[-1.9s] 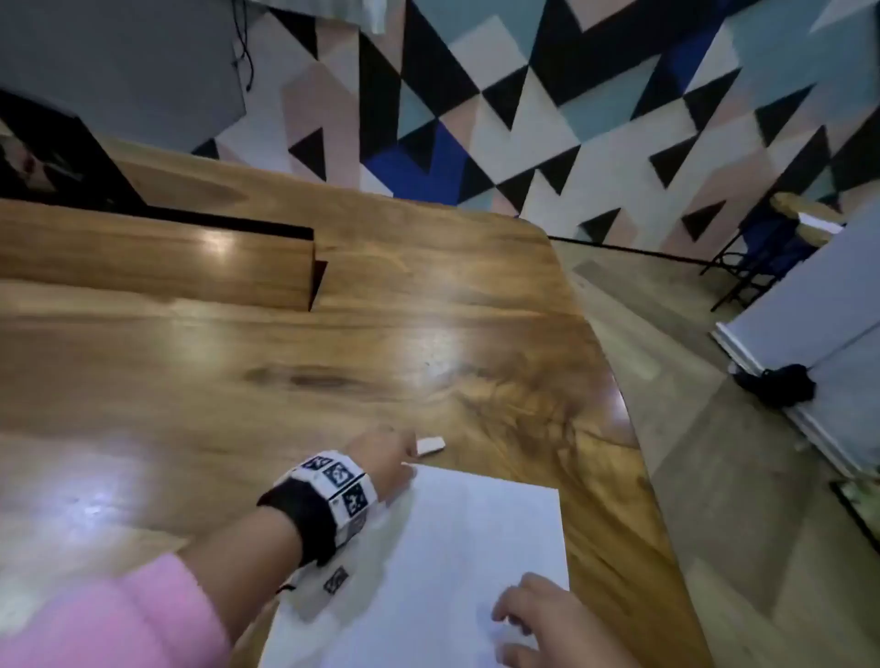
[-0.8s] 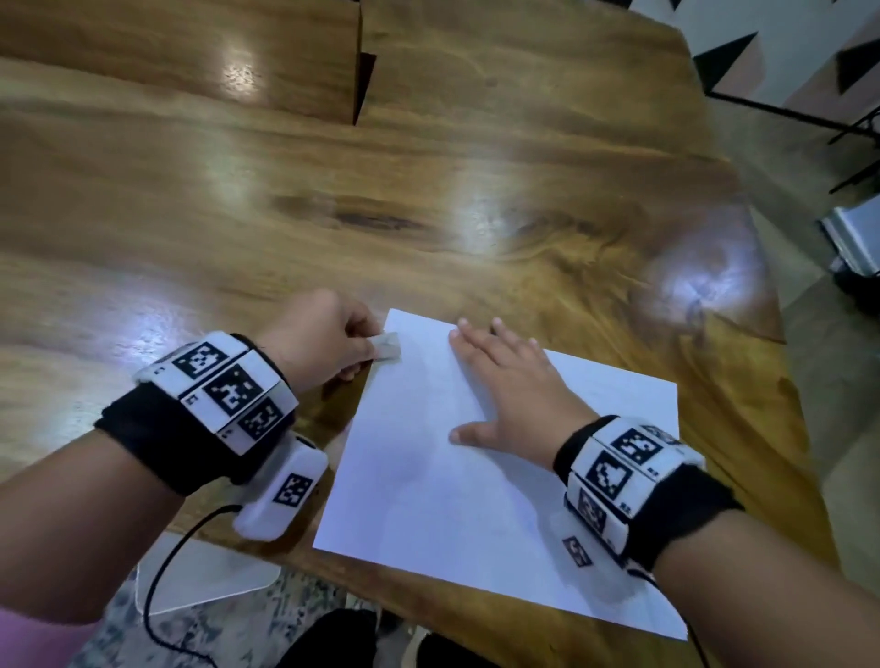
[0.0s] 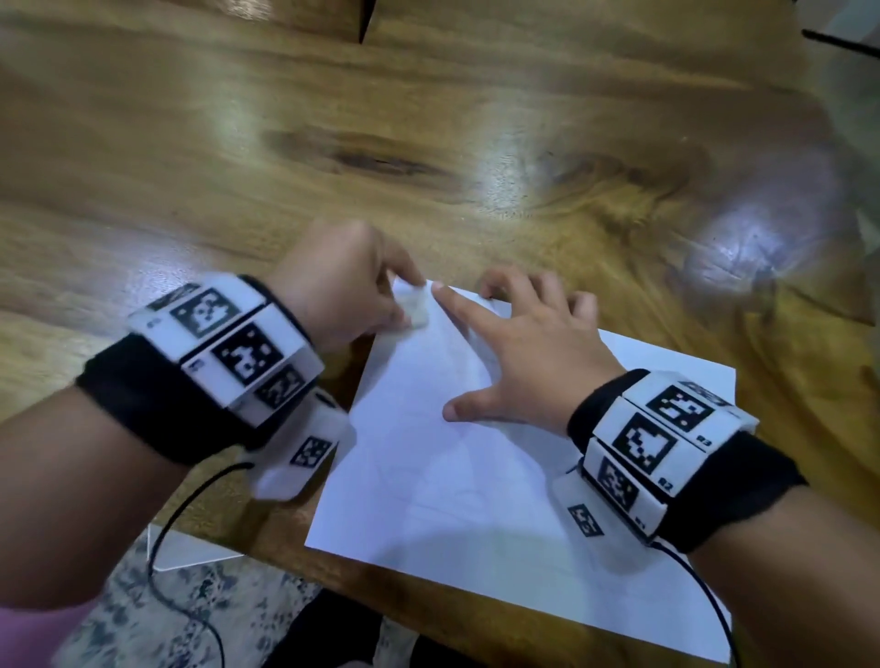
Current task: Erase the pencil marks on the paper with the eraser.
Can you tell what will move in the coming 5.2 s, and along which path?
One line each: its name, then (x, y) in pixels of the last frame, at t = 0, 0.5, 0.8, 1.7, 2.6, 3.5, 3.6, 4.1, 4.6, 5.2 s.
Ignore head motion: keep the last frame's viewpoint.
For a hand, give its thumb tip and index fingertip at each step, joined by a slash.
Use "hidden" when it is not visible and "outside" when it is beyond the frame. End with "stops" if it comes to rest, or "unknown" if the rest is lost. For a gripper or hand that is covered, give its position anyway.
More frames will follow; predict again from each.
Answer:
small white eraser: (414, 311) (418, 316) (413, 303) (420, 342) (423, 351) (443, 318) (429, 390) (413, 376) (416, 334) (430, 299)
left hand: (419, 318)/(424, 297) (423, 319)/(413, 314) (423, 306)/(423, 291) (425, 337)/(415, 331) (425, 348)/(426, 336) (447, 314)/(446, 309) (431, 387)/(434, 379) (413, 371)/(414, 361) (423, 330)/(418, 320) (439, 297)/(434, 282)
right hand: (436, 411)/(434, 280) (438, 411)/(435, 281) (436, 410)/(436, 282) (437, 409)/(437, 281) (448, 409)/(447, 281) (447, 407)/(446, 282) (449, 406)/(447, 282) (450, 408)/(448, 282) (447, 411)/(446, 284) (449, 411)/(458, 285)

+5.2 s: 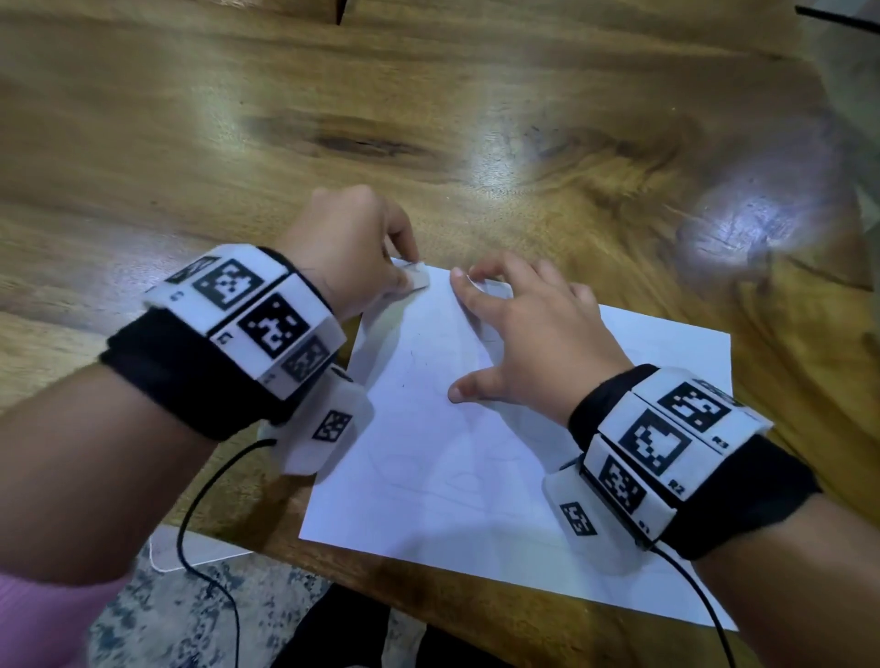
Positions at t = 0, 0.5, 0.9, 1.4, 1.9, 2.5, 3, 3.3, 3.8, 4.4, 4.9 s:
small white eraser: (415, 277) (445, 337) (431, 373) (417, 334) (419, 322) (375, 433) (390, 353) (372, 458) (395, 447) (420, 356) (382, 452)
left hand: (425, 276)/(420, 262) (446, 335)/(447, 325) (431, 369)/(432, 358) (426, 333)/(420, 319) (429, 306)/(424, 298) (380, 430)/(378, 416) (396, 354)/(389, 341) (381, 467)/(358, 457) (408, 439)/(398, 429) (420, 341)/(419, 337) (396, 455)/(378, 439)

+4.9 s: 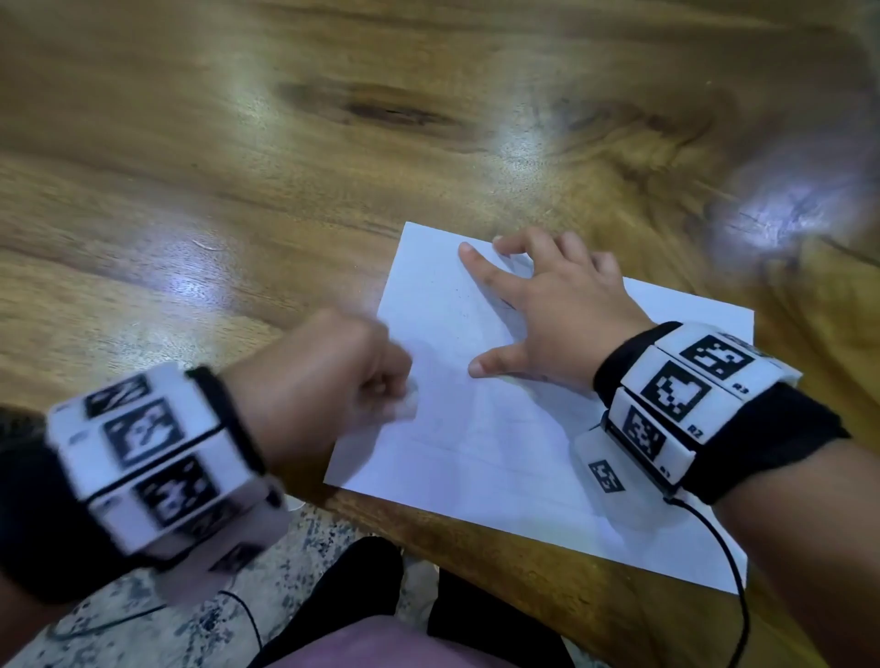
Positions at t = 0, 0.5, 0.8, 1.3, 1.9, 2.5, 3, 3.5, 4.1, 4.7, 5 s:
small white eraser: (404, 405) (404, 443) (424, 430) (430, 460) (410, 354) (386, 451) (435, 393) (432, 433) (478, 267) (497, 318) (481, 359)
left hand: (417, 409)/(401, 393) (415, 450)/(401, 435) (434, 432)/(421, 424) (434, 455)/(434, 445) (423, 348)/(411, 336) (395, 462)/(374, 452) (437, 391)/(433, 387) (440, 437)/(424, 428) (486, 267)/(478, 258) (502, 306)/(501, 297) (472, 349)/(480, 345)
right hand: (462, 366)/(460, 241) (462, 365)/(460, 240) (461, 366)/(460, 242) (461, 366)/(461, 239) (461, 368)/(459, 243) (461, 366)/(460, 242) (460, 366)/(460, 238) (506, 364)/(500, 242) stops

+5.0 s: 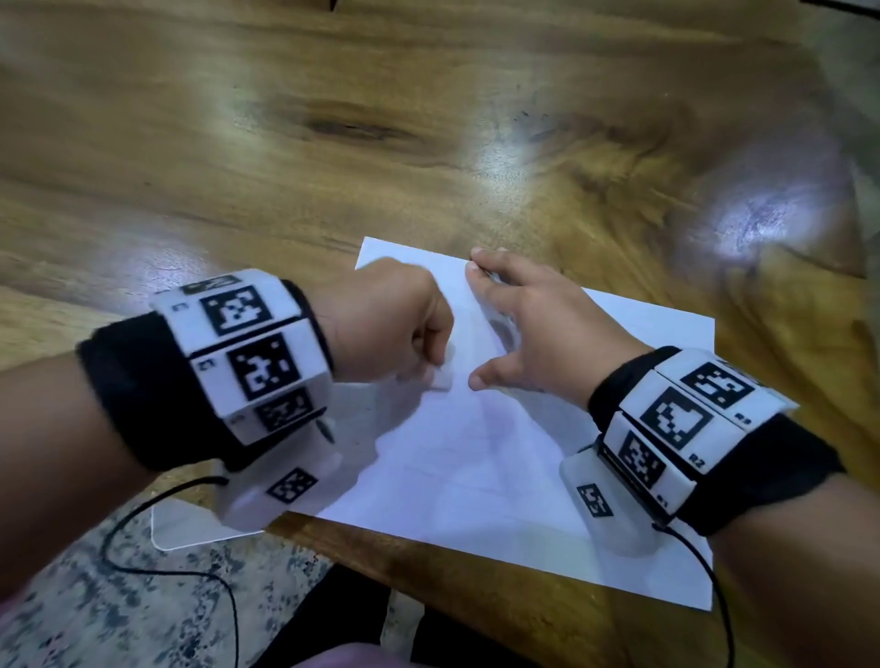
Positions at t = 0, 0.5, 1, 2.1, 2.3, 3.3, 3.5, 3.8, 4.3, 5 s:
small white eraser: (440, 375) (434, 337) (434, 321) (443, 348) (444, 412) (418, 360) (409, 450) (457, 359) (410, 479) (429, 427)
left hand: (431, 365)/(438, 361) (430, 332)/(435, 326) (439, 313)/(433, 307) (448, 340)/(448, 332) (448, 402)/(438, 404) (420, 357)/(419, 351) (422, 455)/(393, 455) (449, 349)/(448, 351) (414, 485)/(399, 481) (441, 427)/(418, 429)
right hand: (462, 382)/(459, 255) (462, 384)/(461, 257) (458, 392)/(462, 256) (461, 407)/(464, 254) stops

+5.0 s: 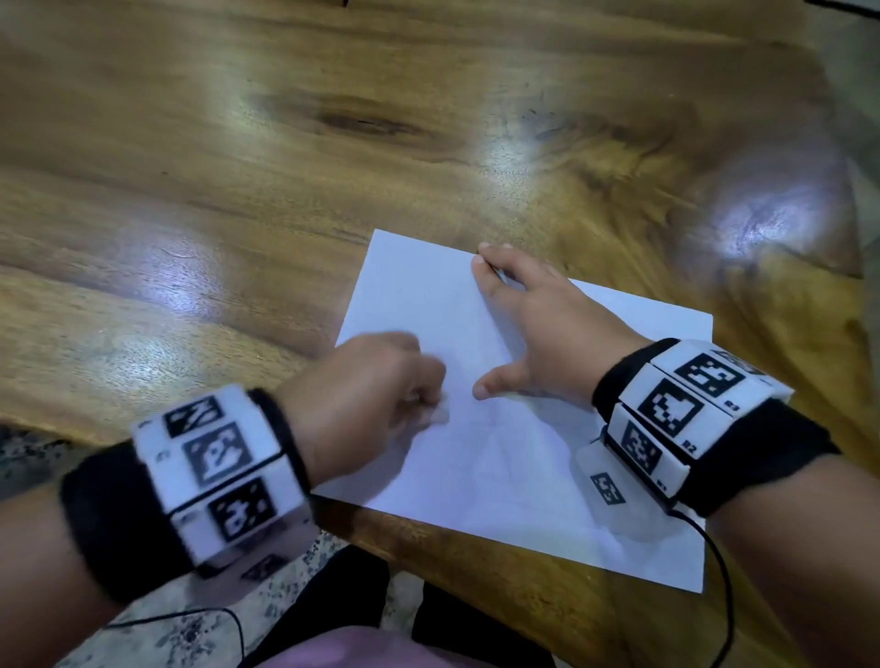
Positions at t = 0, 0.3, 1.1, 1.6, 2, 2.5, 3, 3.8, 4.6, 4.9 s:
small white eraser: (436, 412) (448, 392) (430, 390) (405, 448) (445, 471) (460, 406) (490, 283) (482, 311) (512, 289) (499, 302)
left hand: (447, 412)/(425, 413) (462, 391)/(451, 380) (441, 381)/(431, 376) (416, 455)/(395, 450) (450, 461)/(434, 462) (458, 398)/(458, 387) (498, 281)/(489, 268) (489, 306)/(481, 294) (512, 277)/(516, 277) (504, 295)/(505, 288)
right hand: (464, 394)/(471, 249) (465, 393)/(469, 250) (466, 394)/(470, 251) (466, 393)/(470, 250) (465, 390)/(472, 247) (517, 396)/(524, 262) stops

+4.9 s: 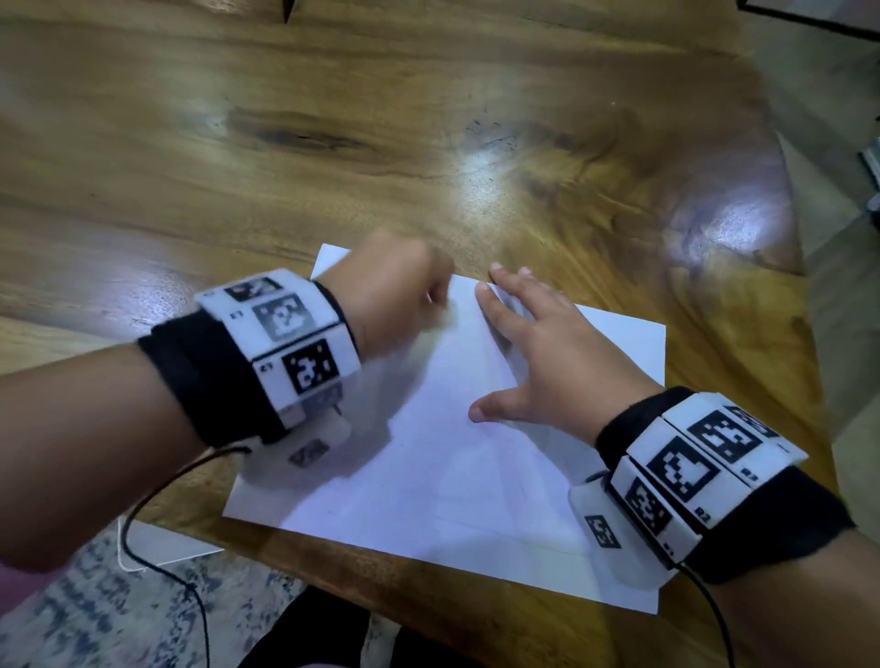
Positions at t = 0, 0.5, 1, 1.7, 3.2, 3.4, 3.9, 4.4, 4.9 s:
small white eraser: (443, 315) (426, 344) (429, 404) (443, 300) (433, 475) (454, 378) (444, 424) (408, 501) (418, 438)
left hand: (447, 308)/(449, 301) (437, 336)/(421, 332) (438, 401)/(423, 393) (451, 298)/(454, 280) (445, 475)/(432, 478) (463, 374)/(461, 369) (450, 416)/(441, 426) (416, 499)/(415, 501) (428, 436)/(420, 431)

